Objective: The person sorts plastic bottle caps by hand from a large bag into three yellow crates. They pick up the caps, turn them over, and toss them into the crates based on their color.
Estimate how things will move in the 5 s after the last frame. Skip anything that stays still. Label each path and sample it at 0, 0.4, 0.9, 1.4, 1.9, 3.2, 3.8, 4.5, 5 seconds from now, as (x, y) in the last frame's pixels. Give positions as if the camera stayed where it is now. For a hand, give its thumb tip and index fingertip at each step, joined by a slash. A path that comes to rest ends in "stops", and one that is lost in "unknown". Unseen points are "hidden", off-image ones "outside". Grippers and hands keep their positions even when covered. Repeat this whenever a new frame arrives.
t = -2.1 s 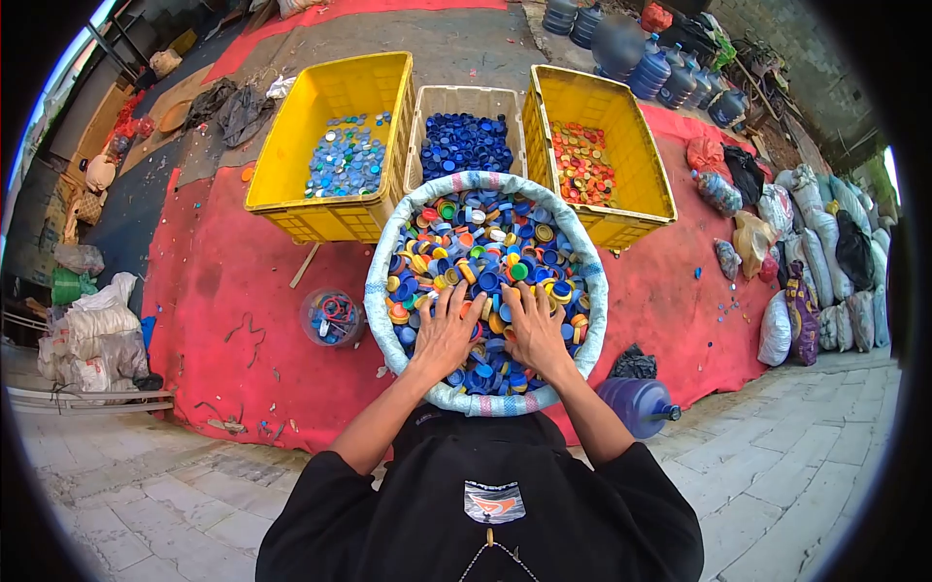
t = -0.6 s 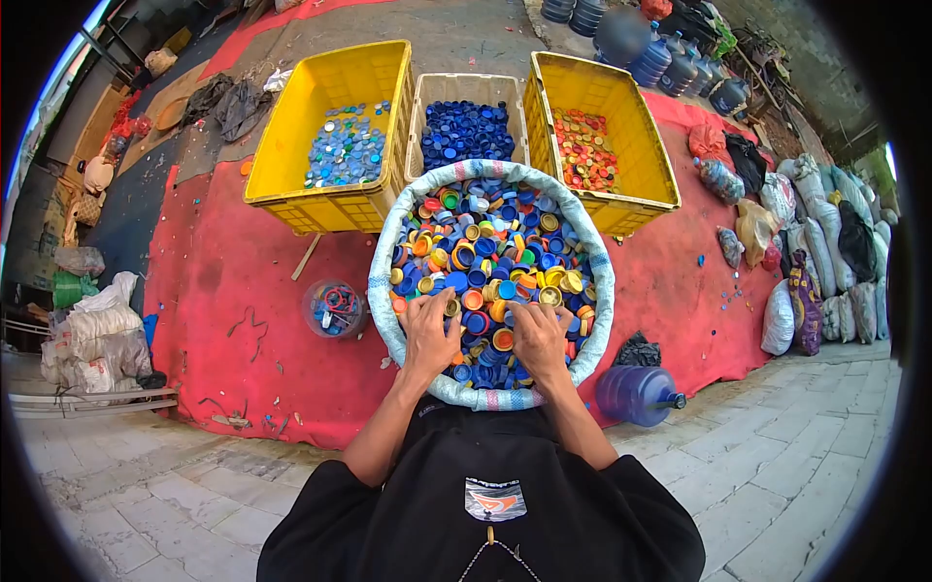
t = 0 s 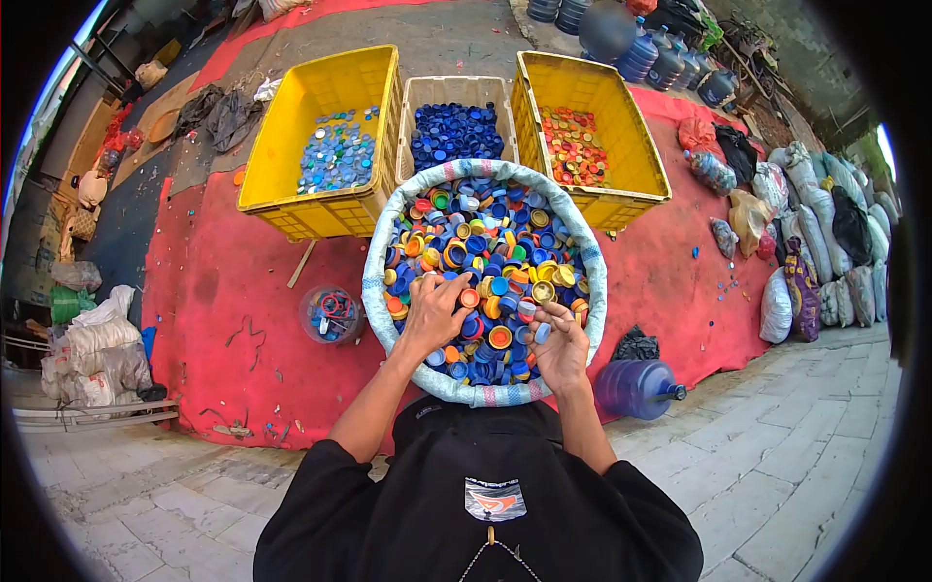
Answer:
light blue bottle caps: (542, 333) (526, 311) (513, 297) (524, 298) (536, 299) (326, 167) hidden hidden hidden
light blue bottle caps: hidden (464, 318) (450, 313) (389, 340) (431, 355) (288, 176) hidden hidden hidden
left hand: (467, 311)/(467, 275) (466, 304)/(465, 299) (442, 309)/(452, 296) (395, 316)/(394, 314) (437, 359)/(420, 345) (278, 164)/(292, 162) (406, 304)/(396, 291) (490, 279)/(463, 259) (404, 278)/(411, 268)
right hand: (557, 318)/(549, 303) (530, 316)/(528, 307) (507, 295)/(509, 276) (500, 294)/(494, 269) (530, 285)/(526, 270) (326, 162)/(328, 158) (467, 361)/(458, 343) (545, 337)/(544, 318) (509, 331)/(511, 308)

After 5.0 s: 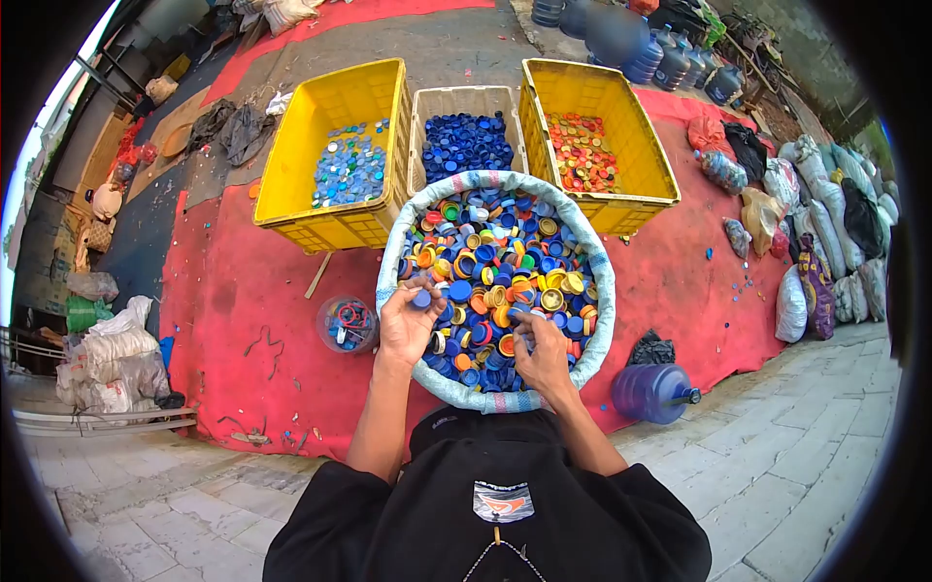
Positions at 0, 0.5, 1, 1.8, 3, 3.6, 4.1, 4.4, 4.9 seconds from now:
dark blue bottle caps: (421, 300) (410, 344) (432, 314) (430, 323) (415, 344) (385, 355) (395, 342) (434, 320) (429, 152)
dark blue bottle caps: (518, 314) (503, 302) (487, 289) (501, 340) (509, 342) (489, 317) (473, 296) (492, 323) (493, 157)
left hand: (414, 290)/(421, 279) (413, 324)/(411, 325) (443, 317)/(427, 306) (454, 311)/(445, 313) (403, 317)/(421, 314) (379, 334)/(384, 330) (390, 320)/(396, 311) (432, 336)/(437, 301) (426, 144)/(430, 138)
right hand: (518, 339)/(519, 316) (456, 303)/(467, 276) (488, 288)/(489, 274) (473, 344)/(485, 318) (482, 341)/(496, 303) (438, 312)/(438, 295) (466, 283)/(457, 266) (508, 327)/(488, 299) (500, 157)/(500, 148)

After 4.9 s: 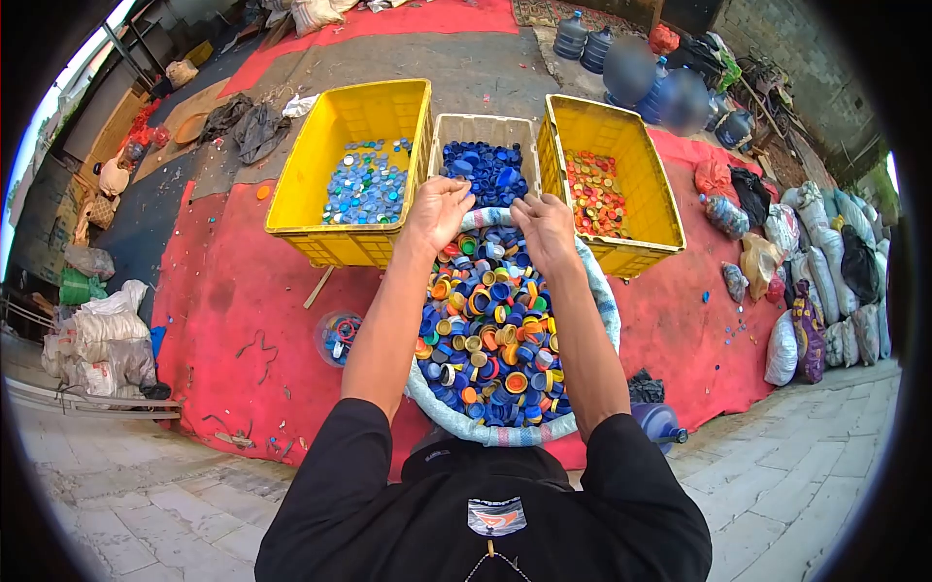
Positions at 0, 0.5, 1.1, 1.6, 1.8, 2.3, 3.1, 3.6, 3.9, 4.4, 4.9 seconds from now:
gold bottle caps: hidden hidden hidden (489, 347) (498, 369) (495, 374) (414, 381) (432, 360) (453, 347) (463, 345) (528, 356)
small gold bottle caps: hidden hidden hidden hidden hidden hidden (477, 358) (478, 360) (498, 360) (538, 393) (571, 417)
left hand: (459, 182)/(462, 174) (456, 339)/(452, 331) (458, 358)/(455, 353) (493, 366)/(475, 325) (497, 371)/(482, 331) (496, 388)/(489, 366) (401, 362)/(412, 360) (453, 354)/(445, 348) (465, 352)/(458, 340) (477, 347)/(469, 341) (543, 338)/(553, 340)
right hand: (529, 203)/(528, 192) (557, 366)/(561, 348) (503, 340)/(519, 318) (504, 348)/(510, 324) (507, 351)/(506, 337) (506, 358)/(503, 342) (471, 368)/(489, 342) (474, 362)/(489, 338) (484, 365)/(497, 346) (549, 391)/(537, 384) (590, 404)/(579, 389)

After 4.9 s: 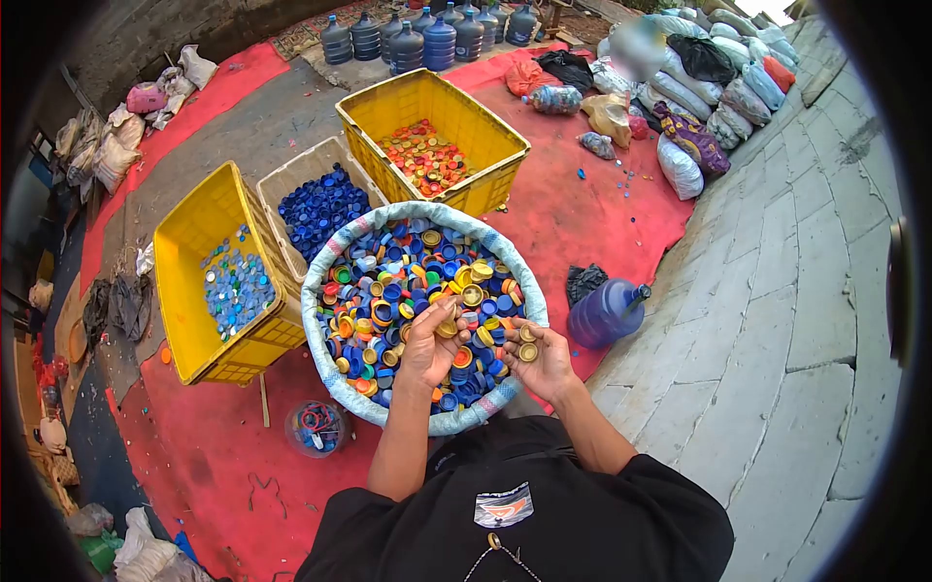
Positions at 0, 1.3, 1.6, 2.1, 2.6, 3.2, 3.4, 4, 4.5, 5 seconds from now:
gold bottle caps: hidden hidden hidden hidden (478, 274) (550, 275) (556, 288) (550, 291) (513, 281) (514, 279)
yellow bottle caps: hidden hidden hidden hidden hidden hidden hidden (459, 269) (426, 361) (431, 382)
left hand: (445, 302)/(456, 297) (460, 116)/(465, 138) (405, 198)/(426, 191) (402, 349)/(415, 347) (419, 362)/(422, 361) (454, 268)/(446, 257) (465, 268)/(453, 255) (457, 266)/(446, 259) (413, 351)/(414, 333) (418, 379)/(409, 356)
right hand: (532, 324)/(514, 320) (538, 133)/(525, 138) (555, 209)/(543, 208) (517, 270)/(509, 248) (493, 271)/(468, 259) (564, 259)/(549, 260) (568, 271)/(554, 273) (553, 277)/(543, 278) (509, 280)/(498, 265) (490, 280)/(473, 272)

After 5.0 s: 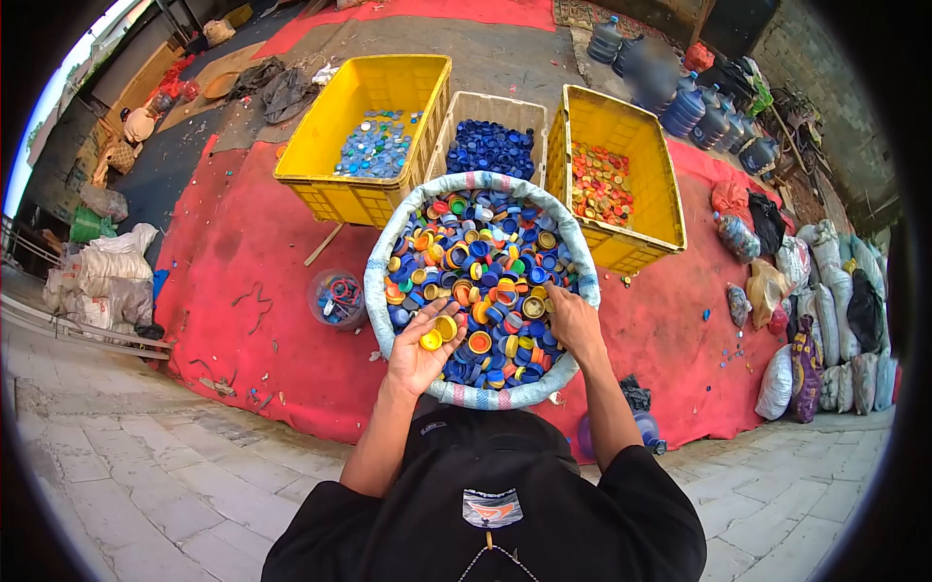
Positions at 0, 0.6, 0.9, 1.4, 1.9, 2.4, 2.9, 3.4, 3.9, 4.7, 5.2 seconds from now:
gold bottle caps: (575, 326) (577, 324) (582, 343) (577, 364) (586, 373) (589, 367) (572, 348) (529, 337) (545, 345) hidden hidden
yellow bottle caps: (438, 333) (455, 333) (465, 332) (481, 329) (491, 322) (500, 314) (510, 307) (471, 314) (499, 324) hidden hidden
left hand: (432, 322)/(444, 300) (446, 335)/(460, 305) (466, 331)/(471, 309) (487, 322)/(493, 307) (549, 322)/(530, 298) (550, 318)/(530, 301) (512, 277)/(528, 289) (452, 288)/(480, 288) (490, 301)/(511, 304) (532, 156)/(547, 172) (428, 292)/(433, 296)
right hand: (558, 310)/(551, 291) (576, 307)/(570, 294) (600, 326)/(581, 312) (598, 349)/(592, 347) (605, 359)/(597, 350) (605, 354)/(598, 345) (574, 349)/(577, 323) (528, 325)/(528, 309) (564, 326)/(547, 326) (655, 251)/(664, 239) (538, 335)/(547, 317)

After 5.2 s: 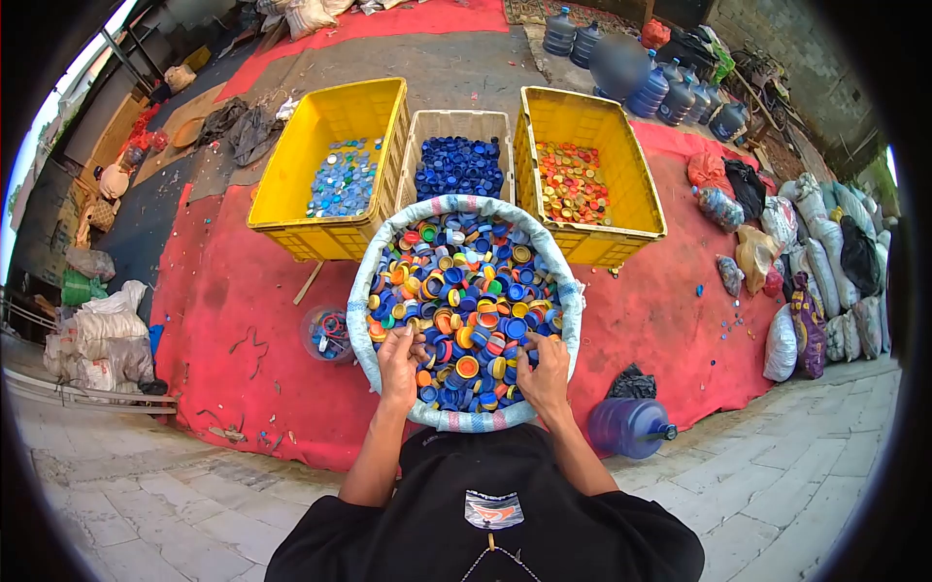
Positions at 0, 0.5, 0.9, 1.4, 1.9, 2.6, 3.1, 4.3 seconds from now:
orange bottle caps: hidden hidden (506, 299) (534, 356) (520, 370) (508, 342) hidden (490, 319)
orange bottle caps: hidden hidden hidden (441, 323) (445, 322) (410, 349) (410, 366) (432, 341)
left hand: (407, 329)/(413, 332) (416, 356)/(415, 356) (430, 351)/(422, 343) (449, 337)/(437, 310) (450, 333)/(443, 311) (402, 332)/(409, 331) (409, 343)/(413, 343) (447, 340)/(446, 331)
right hand: (522, 354)/(529, 335) (479, 306)/(499, 292) (487, 296)/(504, 286) (555, 337)/(537, 342) (536, 347)/(527, 358) (491, 340)/(505, 338) (475, 311)/(501, 304) (480, 326)/(490, 302)

